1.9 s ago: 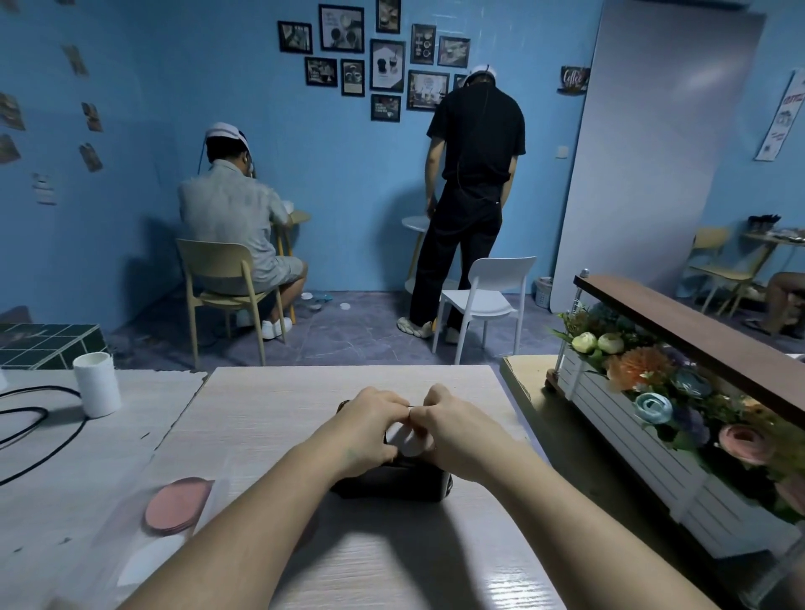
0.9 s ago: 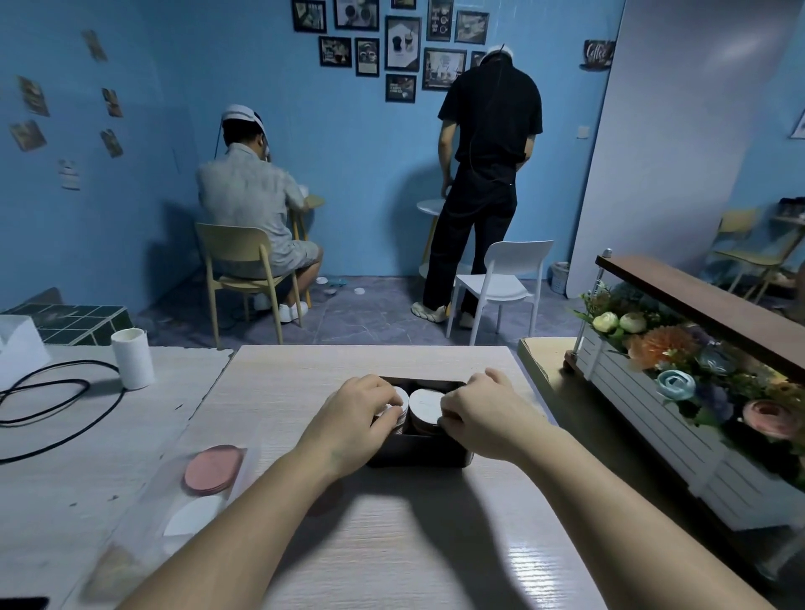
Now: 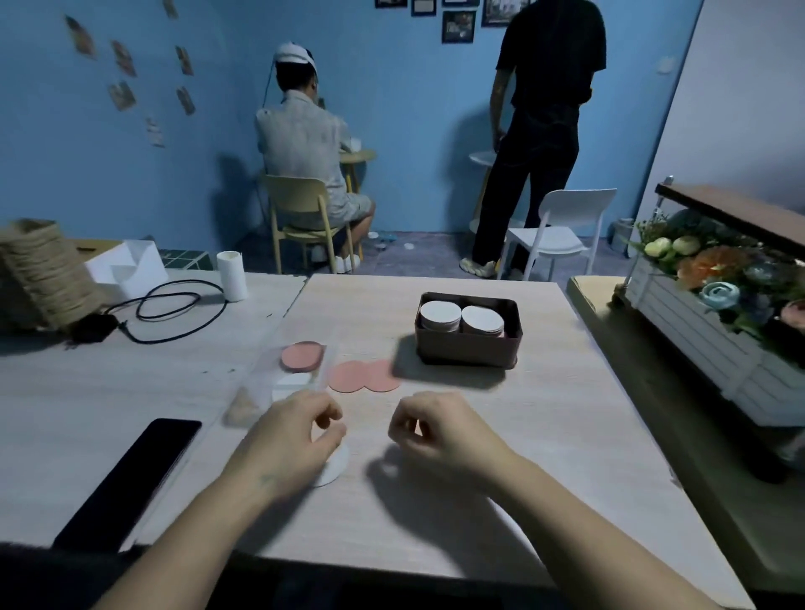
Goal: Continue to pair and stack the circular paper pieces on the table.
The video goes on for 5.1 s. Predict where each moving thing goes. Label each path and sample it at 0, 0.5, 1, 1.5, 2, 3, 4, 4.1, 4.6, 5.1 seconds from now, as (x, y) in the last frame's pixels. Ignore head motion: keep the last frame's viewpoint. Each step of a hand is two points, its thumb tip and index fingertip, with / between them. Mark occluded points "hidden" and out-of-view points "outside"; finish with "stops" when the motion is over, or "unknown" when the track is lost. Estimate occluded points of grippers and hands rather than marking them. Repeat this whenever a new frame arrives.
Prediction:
white paper circle: (330, 463) (319, 459) (418, 407) (452, 397) (447, 404) hidden hidden hidden hidden hidden
pink paper circle: (348, 376) (348, 376) (348, 376) (375, 384) (401, 392) (448, 412) (467, 397) (468, 399) hidden hidden
pink paper circle: (381, 375) (381, 375) (381, 375) (381, 375) hidden hidden (413, 391) (424, 391) (446, 403) (433, 401)
left hand: (342, 427)/(340, 425) (338, 478)/(308, 450) (384, 397)/(387, 381) (382, 386)/(392, 380) (416, 405)/(392, 351) (456, 438)/(452, 384) (426, 406)/(400, 382) (432, 416)/(411, 381) (452, 432)/(447, 381) (426, 430)/(434, 385)
right hand: (398, 432)/(397, 438) (369, 456)/(374, 448) (444, 406)/(434, 400) (474, 400)/(465, 388) (469, 408)/(459, 395) (462, 436)/(453, 418) (473, 418)/(481, 410) (471, 419)/(479, 411) (457, 432)/(454, 403) (440, 432)/(446, 414)

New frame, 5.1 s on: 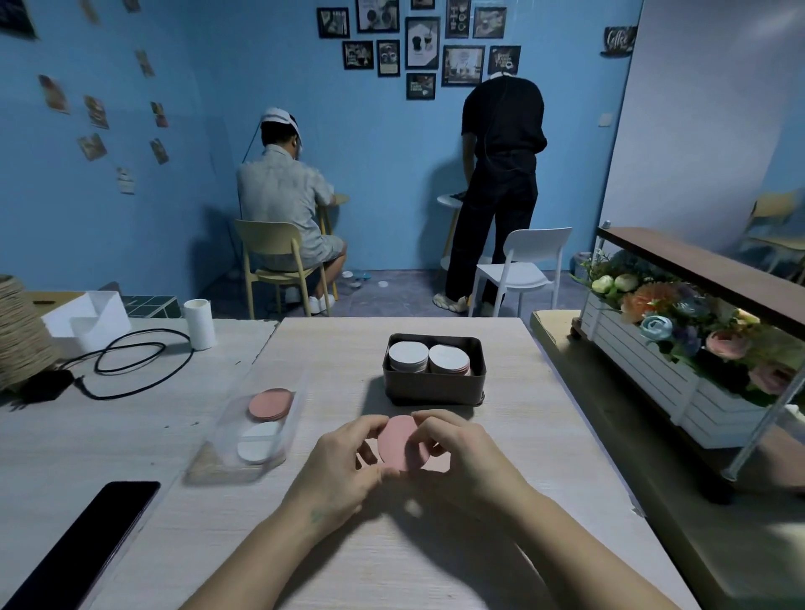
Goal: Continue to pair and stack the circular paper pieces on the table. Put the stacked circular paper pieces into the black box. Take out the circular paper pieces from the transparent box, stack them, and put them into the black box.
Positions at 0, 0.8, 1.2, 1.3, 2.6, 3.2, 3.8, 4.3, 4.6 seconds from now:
pink paper circle: (401, 443) (446, 347) (447, 353) stops
white paper circle stack: (259, 443) (259, 443) (259, 443) (259, 443) (259, 443) (257, 440) (257, 432) (283, 383) (349, 383)
left hand: (396, 473)/(402, 427) (448, 352)/(437, 342) (445, 355)/(441, 342) (439, 343)/(440, 336) (216, 416)/(228, 411) (218, 410)/(232, 407) (222, 411)/(232, 408) (282, 411)/(269, 356) (342, 411)/(339, 364)
right hand: (410, 475)/(415, 455) (450, 354)/(460, 356) (446, 360)/(463, 359) (448, 357)/(461, 356) (255, 406)/(251, 401) (268, 430)/(252, 420) (271, 418)/(267, 416) (294, 374)/(305, 363) (352, 397)/(359, 373)

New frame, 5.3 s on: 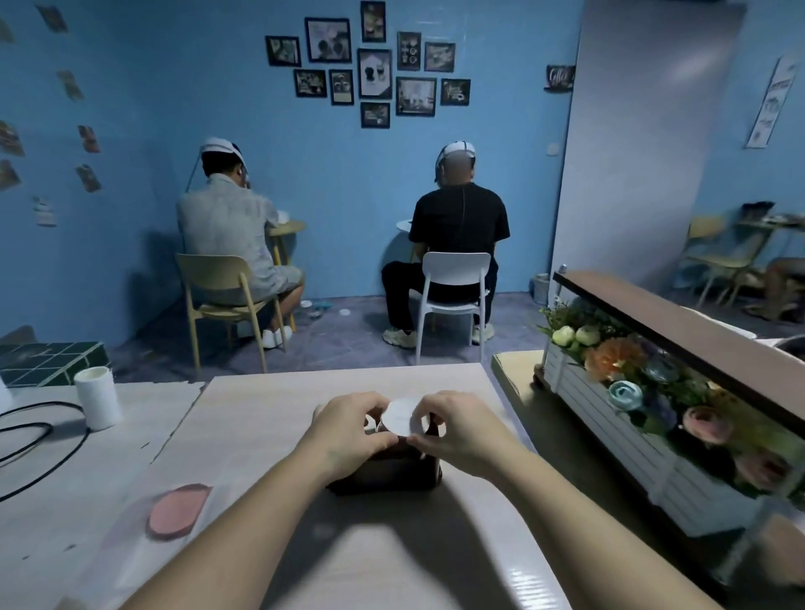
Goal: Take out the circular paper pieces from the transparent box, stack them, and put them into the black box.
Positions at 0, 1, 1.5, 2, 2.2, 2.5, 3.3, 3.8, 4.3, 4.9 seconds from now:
white paper circle stack: (404, 416) (394, 426) (387, 428) stops
pink paper circle stack: (177, 511) (177, 511) (177, 511) (168, 516) (173, 513) (170, 520) (157, 493) (216, 464) (352, 415) (349, 417)
left hand: (398, 436)/(393, 414) (357, 427)/(357, 408) (97, 527)/(112, 519) (96, 542)/(114, 522) (96, 551)/(116, 526) (94, 552)/(114, 529) (112, 538)/(113, 482) (178, 503)/(184, 466) (343, 441)/(337, 414) (332, 435)/(333, 419)
right hand: (412, 435)/(420, 428) (379, 421)/(382, 409) (184, 493)/(182, 485) (143, 519)/(173, 496) (144, 513)/(175, 494) (149, 518)/(180, 494) (129, 534)/(144, 478) (202, 494)/(217, 481) (358, 434)/(362, 430) (350, 428)/(362, 423)

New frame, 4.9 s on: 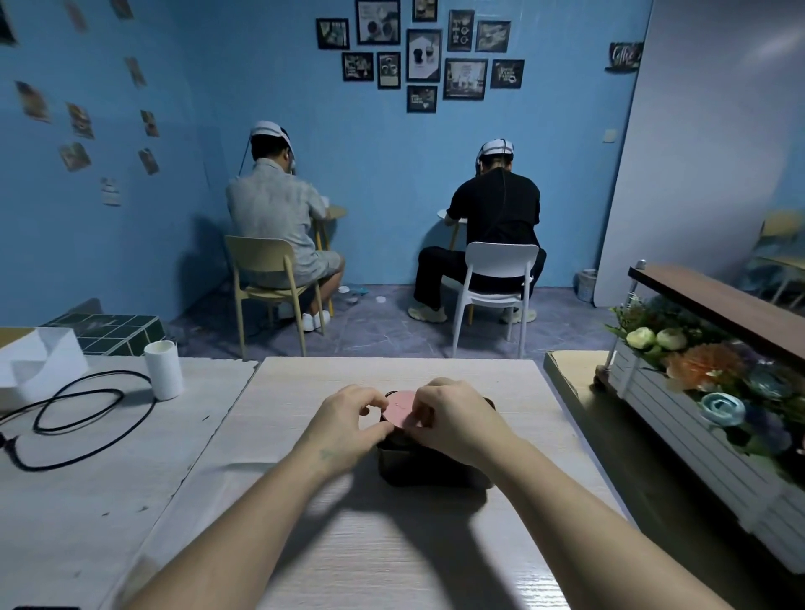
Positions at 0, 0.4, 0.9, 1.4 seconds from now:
left hand: (389, 426)/(390, 410) (392, 426)/(395, 421) (397, 426)/(394, 421) (408, 423)/(394, 422)
right hand: (407, 421)/(419, 416) (410, 422)/(423, 414) (439, 428)/(452, 423) (444, 432)/(462, 430)

